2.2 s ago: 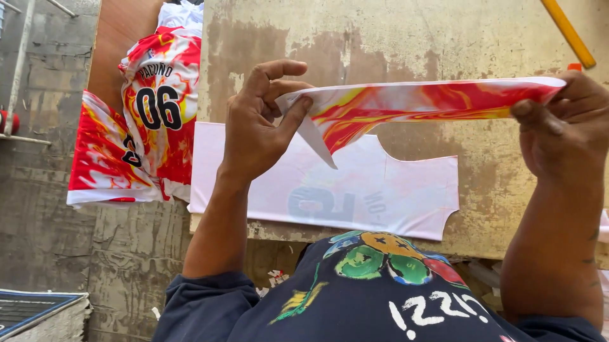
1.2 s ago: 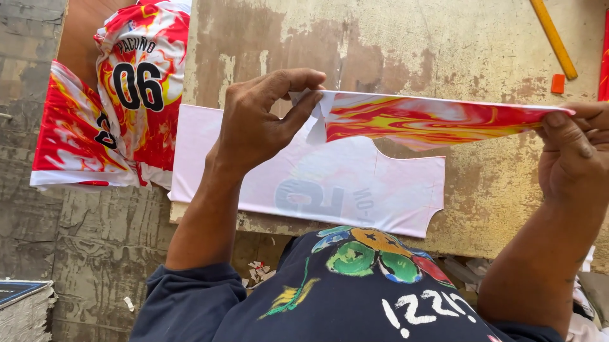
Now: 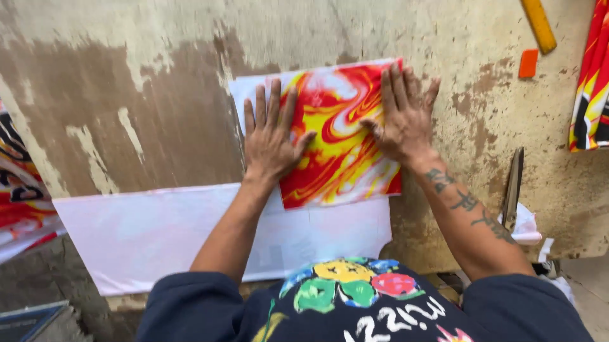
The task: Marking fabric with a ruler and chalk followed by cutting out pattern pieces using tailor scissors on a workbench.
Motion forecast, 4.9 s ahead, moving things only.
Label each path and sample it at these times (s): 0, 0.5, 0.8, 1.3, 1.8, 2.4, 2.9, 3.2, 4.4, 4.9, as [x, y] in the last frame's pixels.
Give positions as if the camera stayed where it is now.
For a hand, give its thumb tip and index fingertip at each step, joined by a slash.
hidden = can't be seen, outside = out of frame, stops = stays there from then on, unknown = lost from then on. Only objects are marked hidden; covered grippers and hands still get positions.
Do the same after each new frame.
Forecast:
yellow wooden ruler: [533, 13] outside [445, 52] [378, 96] [389, 70] [389, 67] [389, 67] [389, 66] [388, 73] hidden
orange tailor's chalk: [528, 64] [528, 64] [528, 64] [528, 64] [528, 64] [528, 64] [528, 64] [528, 64] [510, 86] hidden
left hand: [314, 132]/[294, 91] [282, 128]/[256, 95] [321, 135]/[313, 112] [341, 128]/[338, 108] [358, 110]/[348, 82] [362, 109]/[350, 80] [364, 109]/[352, 80] [363, 109]/[352, 80] [325, 87]/outside unknown
right hand: [360, 125]/[386, 72] outside [451, 63]/[439, 43] [420, 104]/[426, 80] [435, 72]/[441, 54] [438, 71]/[442, 55] [438, 74]/[444, 55] [437, 73]/[444, 55] [509, 91]/[517, 85] [334, 89]/[332, 86]

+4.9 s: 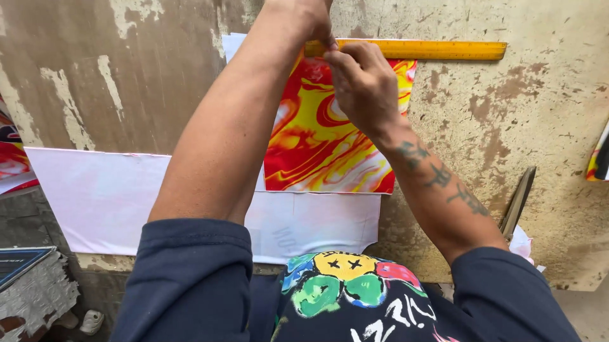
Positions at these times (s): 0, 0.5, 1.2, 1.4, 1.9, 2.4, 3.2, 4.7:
red and yellow marbled fabric piece: [324, 122] [324, 122] [324, 122] [320, 115] [291, 122] stops
yellow wooden ruler: hidden hidden [387, 47] [479, 43] [359, 115] [365, 108] [365, 127] [364, 124]
orange tailor's chalk: hidden hidden hidden hidden hidden [428, 193] [393, 146] [393, 137]
right hand: [333, 61]/[331, 56] [332, 58]/[333, 58] [455, 59]/[460, 37] [475, 85]/[488, 74] [402, 158]/[411, 148] [441, 180]/[439, 171] [390, 149]/[397, 138] [391, 139]/[393, 137]

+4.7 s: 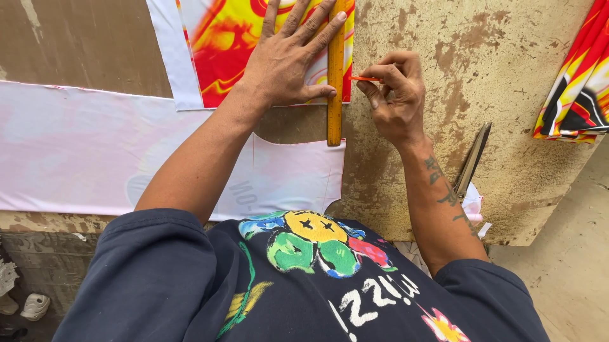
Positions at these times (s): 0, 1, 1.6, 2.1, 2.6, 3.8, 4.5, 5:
red and yellow marbled fabric piece: [252, 33] [252, 33] [252, 33] [252, 33] [267, 60] [303, 55] stops
yellow wooden ruler: [336, 59] [335, 62] [332, 62] [404, 63] [413, 105] stops
orange tailor's chalk: [365, 79] [353, 82] [362, 84] [478, 99] stops
folded white jersey panel: [143, 154] [143, 154] [143, 154] [143, 154] [143, 154] [143, 154] [168, 171] [169, 148]
left hand: [338, 93]/[345, 15] [340, 93]/[344, 16] [336, 95]/[341, 16] [405, 117]/[420, 52] [207, 69]/[194, 42] [205, 133]/[186, 109] [201, 107]/[192, 106] [174, 100]/[165, 88]
right hand: [363, 79]/[365, 75] [361, 86]/[360, 78] [373, 85]/[368, 85] [402, 145]/[418, 128] [324, 101]/[329, 67] [368, 149]/[401, 138] [360, 141]/[367, 143] [353, 141]/[356, 143]

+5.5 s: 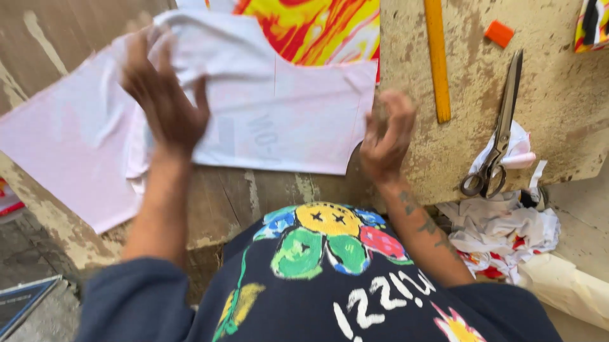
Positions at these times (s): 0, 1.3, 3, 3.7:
left hand: [201, 78]/[168, 41] [164, 45]/[124, 17] [226, 46]/[213, 17] [211, 29]/[207, 25]
right hand: [371, 111]/[385, 92] [335, 139]/[355, 107] stops

